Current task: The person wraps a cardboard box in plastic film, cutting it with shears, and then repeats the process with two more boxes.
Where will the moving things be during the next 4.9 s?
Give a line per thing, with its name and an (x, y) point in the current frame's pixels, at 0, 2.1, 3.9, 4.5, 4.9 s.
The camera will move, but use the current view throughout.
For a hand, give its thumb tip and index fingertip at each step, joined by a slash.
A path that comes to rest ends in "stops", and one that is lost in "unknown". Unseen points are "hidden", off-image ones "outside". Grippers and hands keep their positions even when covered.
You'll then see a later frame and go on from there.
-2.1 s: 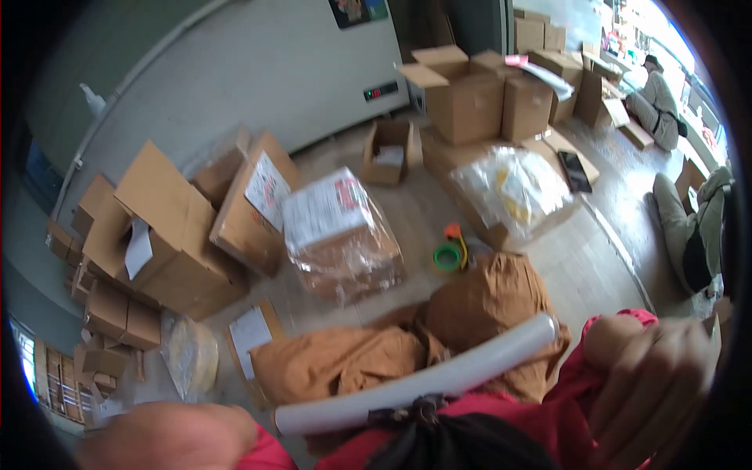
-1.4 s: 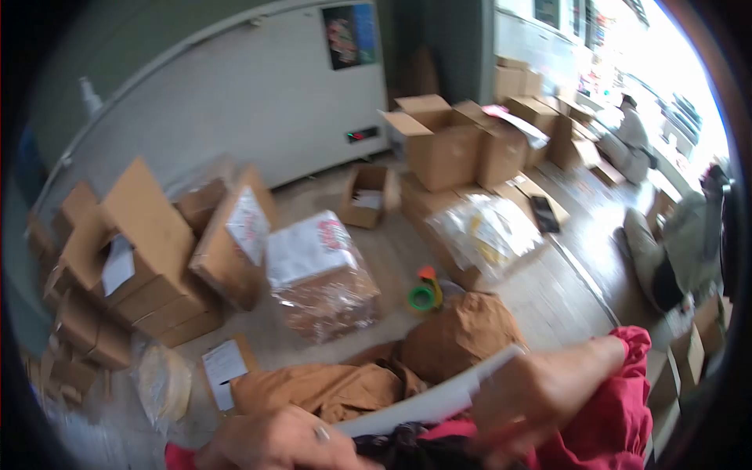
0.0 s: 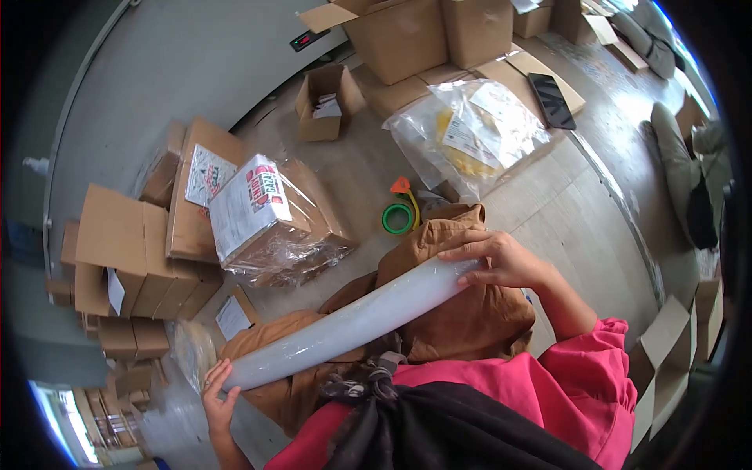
roll of clear plastic film: (350, 328) (375, 350) (401, 380) (392, 373) (353, 333)
left hand: (244, 389)/(230, 367) (243, 370)/(246, 363) (243, 374)/(249, 370) (206, 365)/(211, 356) (203, 294)/(205, 297)
right hand: (464, 283)/(445, 257) (464, 265)/(469, 256) (462, 283)/(461, 280) (482, 238)/(482, 233) (427, 164)/(434, 162)

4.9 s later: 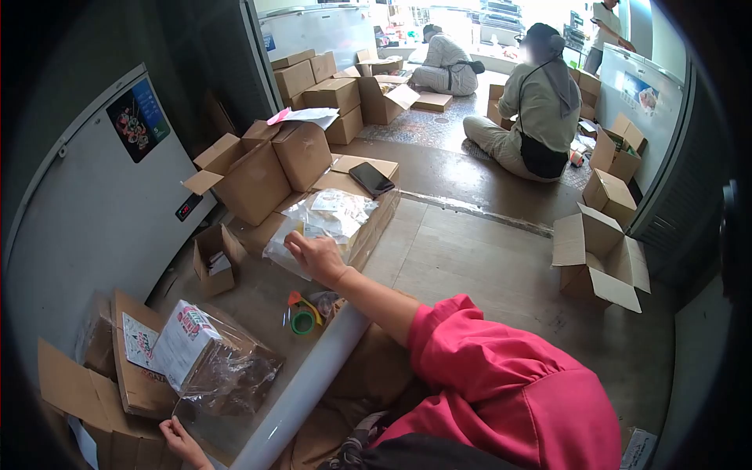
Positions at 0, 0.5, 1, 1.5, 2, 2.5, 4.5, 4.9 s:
roll of clear plastic film: (303, 394) (352, 418) (452, 450) (325, 439) (140, 428) hidden (212, 366) (212, 366)

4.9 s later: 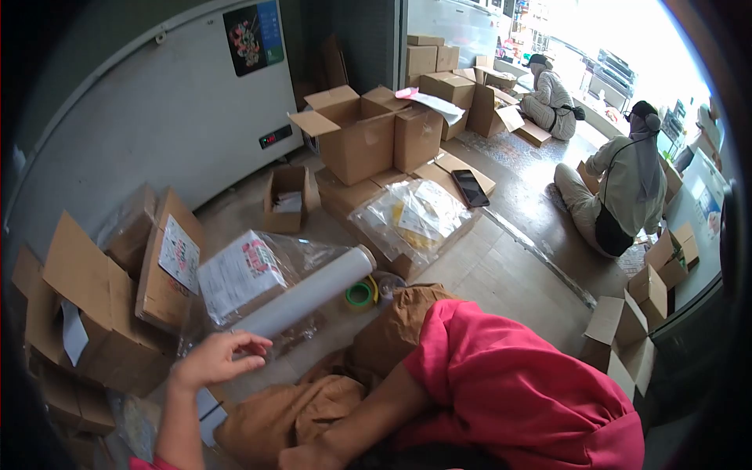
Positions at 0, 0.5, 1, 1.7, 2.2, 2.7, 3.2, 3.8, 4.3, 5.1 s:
roll of clear plastic film: (288, 308) (288, 308) (288, 308) (288, 308) (255, 333) (264, 326) (290, 347) (304, 363) (302, 357) (295, 356)
left hand: (261, 365)/(267, 347) (355, 388)/(361, 380) (448, 419)/(465, 395) (433, 372)/(439, 360) (283, 450)/(283, 444) (185, 387)/(182, 379) (206, 395)/(211, 395) (242, 413)/(242, 405) (239, 409)/(237, 400) (199, 311)/(212, 307)
right hand: outside outside (326, 374)/(319, 371) (356, 313)/(349, 310) (335, 294)/(333, 291) (379, 265)/(374, 265) (372, 265)/(382, 272) (370, 297)/(379, 295) (368, 297)/(379, 292) (287, 238)/(295, 257)

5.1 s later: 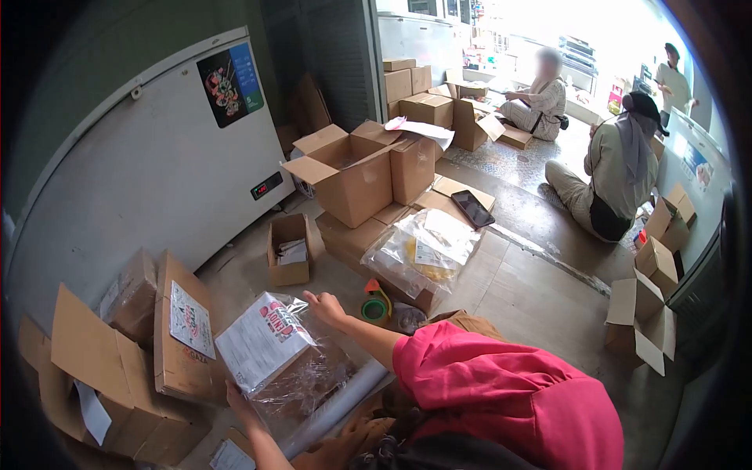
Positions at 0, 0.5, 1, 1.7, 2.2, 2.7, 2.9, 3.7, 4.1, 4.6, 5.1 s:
roll of clear plastic film: (337, 407) (337, 407) (337, 407) (324, 409) (290, 411) (309, 407) (303, 383) (285, 376) (360, 378) stops
film-wrapped cardboard box with white label: (282, 358) (279, 355) (279, 360) (268, 351) (256, 340) (248, 336) (243, 334) (241, 336) (248, 350) (277, 410) (285, 416)
left hand: (225, 380)/(237, 373) (239, 381)/(248, 369) (214, 385)/(222, 377) (318, 406)/(325, 399) (296, 408)/(299, 396) (307, 401)/(309, 402) (322, 397)/(318, 410) (284, 376)/(288, 373) (265, 389)/(267, 374) outside/(275, 461) (265, 362)/(274, 348)
right hand: (304, 293)/(315, 310) (296, 301)/(299, 303) (301, 306)/(302, 300) (237, 362)/(233, 345) (197, 308)/(209, 301) (193, 299)/(208, 292) (191, 295)/(208, 288) (195, 286)/(204, 281) (205, 328)/(207, 300) (293, 460)/(257, 445) (290, 361)/(275, 352)

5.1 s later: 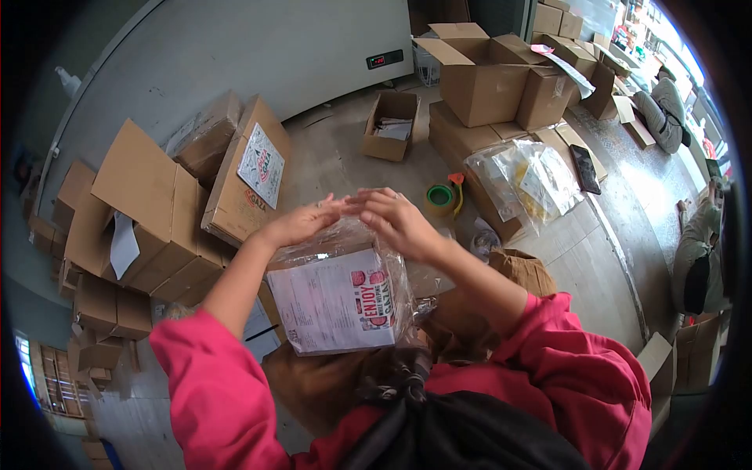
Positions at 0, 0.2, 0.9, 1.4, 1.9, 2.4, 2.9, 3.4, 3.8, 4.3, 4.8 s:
roll of clear plastic film: (423, 282) (423, 282) (404, 241) (387, 225) (358, 222) (360, 237) (360, 237) (310, 240) (302, 238) (350, 218) (338, 208)
film-wrapped cardboard box with white label: (338, 286) (339, 270) (359, 255) (347, 247) (316, 203) (329, 245) (309, 244) (309, 244) (310, 256) (328, 261) (340, 262)
green and orange tape dispenser: (443, 195) (443, 195) (443, 195) (443, 195) (443, 195) (428, 178) (407, 166) stops
left hand: (335, 220)/(348, 210) (338, 228)/(346, 218) (351, 224)/(356, 222) (351, 220)/(357, 218) (336, 205)/(345, 210) (346, 224)/(352, 236) (302, 220)/(306, 218) (270, 225)/(265, 217) (307, 209)/(320, 220) (310, 219)/(321, 228) (274, 232)/(285, 233)
right hand: (364, 227)/(351, 212) (364, 202)/(356, 200) (408, 255)/(407, 231) (381, 230)/(376, 218) (364, 194)/(370, 189) (421, 178)/(437, 171) (408, 168)/(409, 157) (377, 207)/(366, 198) (360, 209)/(350, 201) (342, 222)/(341, 209) (330, 197)/(342, 199)

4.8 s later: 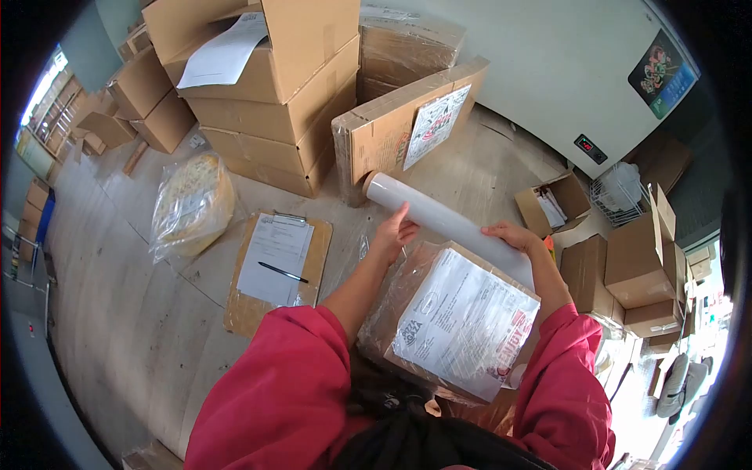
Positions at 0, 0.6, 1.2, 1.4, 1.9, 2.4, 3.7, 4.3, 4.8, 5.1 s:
roll of clear plastic film: (452, 226) (465, 215) (483, 206) (488, 202) (508, 192) (522, 212) (441, 319) (412, 341) (445, 298) (459, 307)
left hand: (401, 206)/(404, 213) (424, 188)/(421, 199) (441, 185)/(446, 196) (441, 181)/(454, 192) (456, 181)/(469, 202) (472, 202)/(484, 213) (393, 424)/(430, 409) (421, 392)/(428, 390) (441, 388)/(449, 372) (476, 353)/(497, 354)
right hand: (482, 233)/(482, 240) (493, 230)/(487, 212) (500, 222)/(494, 204) (502, 235)/(496, 200) (512, 240)/(503, 193) (526, 254)/(516, 204) (400, 447)/(420, 411) (388, 435)/(398, 403) (453, 388)/(468, 355) (473, 363)/(471, 331)

